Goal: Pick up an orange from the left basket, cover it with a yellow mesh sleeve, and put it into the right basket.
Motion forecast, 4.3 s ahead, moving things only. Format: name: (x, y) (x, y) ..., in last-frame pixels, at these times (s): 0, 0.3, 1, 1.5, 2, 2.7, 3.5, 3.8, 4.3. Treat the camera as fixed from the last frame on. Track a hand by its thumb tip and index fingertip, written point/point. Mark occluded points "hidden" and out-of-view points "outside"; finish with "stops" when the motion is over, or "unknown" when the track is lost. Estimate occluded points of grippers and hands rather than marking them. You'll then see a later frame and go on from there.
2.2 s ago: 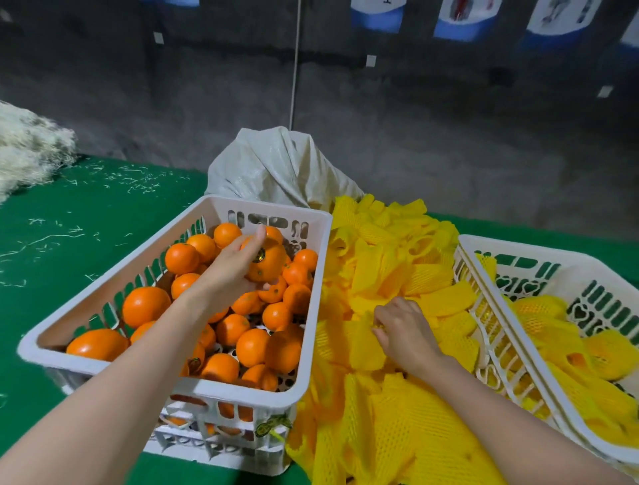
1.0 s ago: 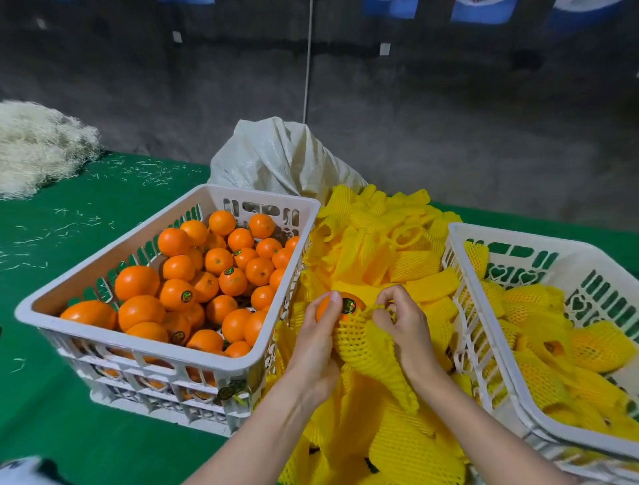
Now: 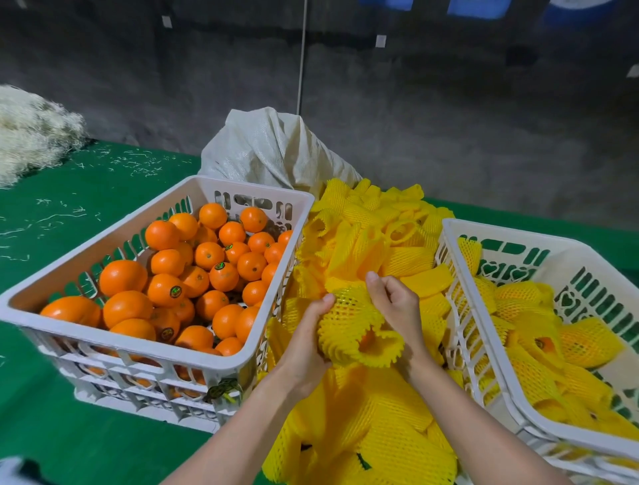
orange: (347, 320) (345, 318) (351, 339) (357, 343) (353, 342) (353, 349) (399, 337) (501, 320) (512, 270)
yellow mesh sleeve: (357, 328) (350, 327) (351, 340) (356, 340) (353, 347) (354, 351) (400, 337) (504, 323) (512, 268)
left hand: (334, 298)/(358, 296) (331, 279)/(351, 302) (321, 280)/(314, 313) (335, 291)/(346, 324) (354, 305)/(375, 320) (360, 307)/(381, 326) (374, 311)/(363, 293) (433, 307)/(446, 317) (511, 324)/(518, 308)
right hand: (367, 275)/(375, 301) (367, 276)/(351, 281) (355, 301)/(344, 314) (369, 304)/(346, 316) (369, 299)/(386, 331) (368, 294)/(387, 323) (381, 349)/(397, 306) (485, 320)/(506, 286) (492, 270)/(520, 259)

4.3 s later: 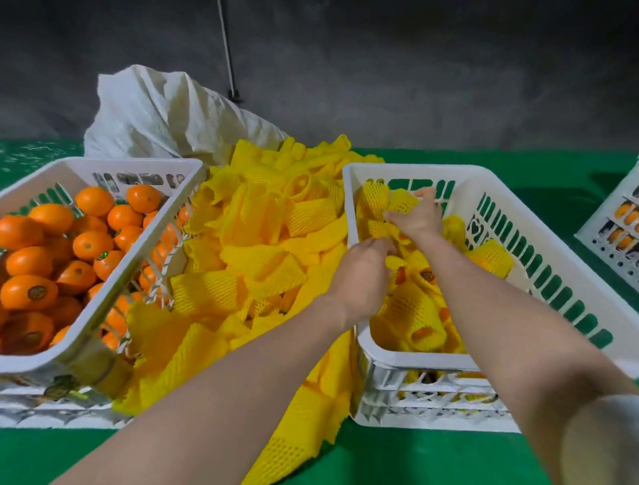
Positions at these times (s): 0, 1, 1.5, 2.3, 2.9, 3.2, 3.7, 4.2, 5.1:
orange: (403, 207) (403, 224) stops
yellow mesh sleeve: (401, 205) (400, 223) stops
orange: (76, 318) (76, 318) (76, 318) (131, 302) (61, 216) (135, 241) (152, 255) (144, 274) (184, 300)
yellow mesh sleeve: hidden (243, 269) (189, 236) (106, 258) (89, 281) (165, 295) (179, 290) (188, 294) (200, 301)
left hand: (385, 263)/(391, 245) (151, 247)/(163, 234) (70, 250)/(75, 240) (147, 301)/(151, 278) (67, 207)/(124, 198) (143, 227)/(163, 222) (149, 262)/(187, 227) (168, 278)/(185, 244) (160, 266)/(216, 268)
right hand: (386, 211)/(414, 195) (245, 290)/(249, 263) (188, 217)/(198, 194) (128, 233)/(120, 227) (91, 259)/(91, 238) (138, 272)/(129, 254) (170, 255)/(184, 253) (173, 261)/(184, 272) (210, 248)/(228, 288)

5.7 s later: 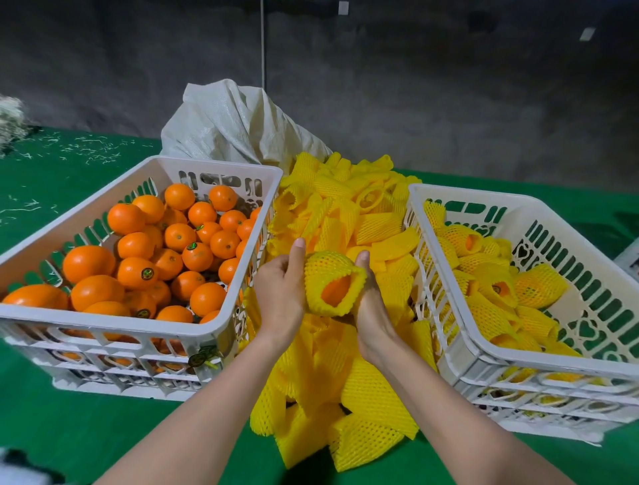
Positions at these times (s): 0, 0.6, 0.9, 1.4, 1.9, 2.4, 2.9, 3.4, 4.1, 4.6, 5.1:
orange: (332, 285) (340, 291) (338, 283) (347, 302) (360, 283) (529, 252) (498, 277) (486, 267) stops
yellow mesh sleeve: (332, 284) (341, 291) (338, 283) (347, 303) (358, 285) (529, 251) (496, 275) (485, 265) stops
orange: (136, 273) (136, 273) (136, 273) (136, 273) (136, 273) (136, 273) (136, 273) (136, 273) (136, 273) (136, 273) (154, 262)
yellow mesh sleeve: hidden hidden hidden hidden hidden hidden hidden (350, 334) (272, 289) (178, 275) (174, 281)
left hand: (300, 237)/(293, 281) (307, 247)/(327, 277) (323, 243)/(355, 266) (350, 267)/(366, 284) (359, 249)/(347, 253) (458, 270)/(469, 267) (439, 265)/(452, 260) (314, 246)/(327, 241) (267, 271)/(252, 271) (149, 234)/(134, 252) (144, 263)/(142, 262)
right hand: (362, 253)/(336, 261) (353, 259)/(326, 262) (354, 257)/(351, 256) (366, 249)/(380, 276) (342, 298)/(361, 255) (507, 262)/(538, 227) (504, 301)/(518, 263) (361, 336)/(360, 320) (269, 268)/(264, 242) (201, 246)/(205, 243) (197, 255)/(200, 251)

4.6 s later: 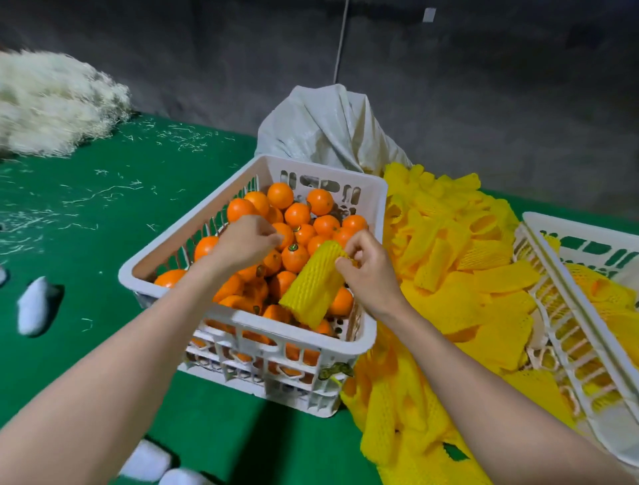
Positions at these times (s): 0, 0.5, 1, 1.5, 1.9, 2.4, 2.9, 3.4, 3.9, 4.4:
orange: (249, 270) (267, 260) (348, 234) (450, 275) (486, 299) (483, 316) (477, 325) (460, 321) (474, 317) (475, 323)
yellow mesh sleeve: (316, 283) (308, 289) (399, 292) (454, 344) (482, 342) (450, 342) (460, 320) (448, 319) (461, 320) (466, 320)
left hand: (282, 236)/(266, 252) (259, 260)/(257, 258) (351, 238)/(355, 208) (470, 269)/(463, 251) (509, 282)/(494, 276) (464, 288)/(488, 298) (459, 279)/(516, 304) (461, 275)/(491, 298) (453, 280)/(463, 325) (457, 279)/(477, 317)
right hand: (337, 257)/(350, 256) (330, 264)/(337, 262) (404, 261)/(410, 257) (493, 312)/(491, 300) (518, 298)/(541, 301) (513, 314)/(523, 325) (517, 290)/(514, 306) (501, 298)/(483, 304) (520, 272)/(476, 282) (507, 289)/(488, 292)

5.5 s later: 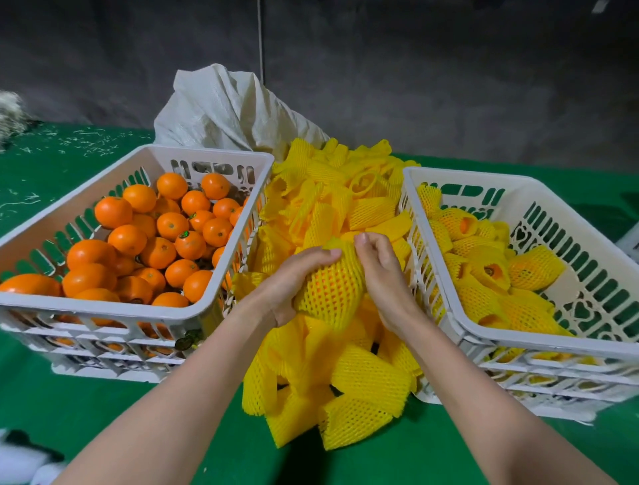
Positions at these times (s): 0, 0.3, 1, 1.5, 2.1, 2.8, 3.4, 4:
orange: (332, 285) (357, 263) (482, 286) (559, 299) stops
yellow mesh sleeve: (332, 285) (357, 265) (482, 286) (559, 298) stops
yellow mesh sleeve: hidden hidden hidden hidden hidden (268, 241) (175, 247) (173, 245)
left hand: (341, 253)/(348, 259) (346, 212)/(350, 221) (460, 255)/(470, 253) (411, 235)/(424, 232) (264, 223)/(274, 220) (275, 244)/(245, 246) (160, 230)/(141, 237) (127, 270)/(116, 262)
right hand: (352, 233)/(345, 243) (347, 265)/(357, 232) (503, 259)/(536, 240) (494, 212)/(497, 197) (264, 365)/(268, 306) (281, 208)/(288, 213) (190, 218)/(185, 212) (197, 219)/(186, 217)

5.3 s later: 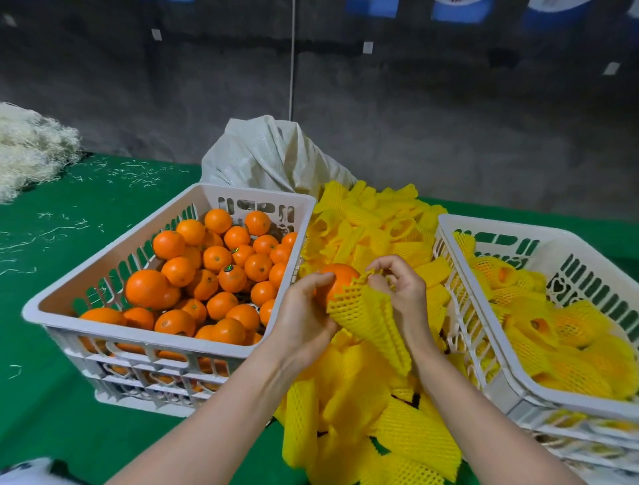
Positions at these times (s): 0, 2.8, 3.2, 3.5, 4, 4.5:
orange: (337, 286) (383, 336) (395, 341) (404, 346) (560, 299) (576, 335)
yellow mesh sleeve: (369, 322) (378, 333) (388, 340) (397, 345) (547, 294) (565, 333)
right hand: (367, 276)/(368, 273) (408, 291)/(396, 317) unknown

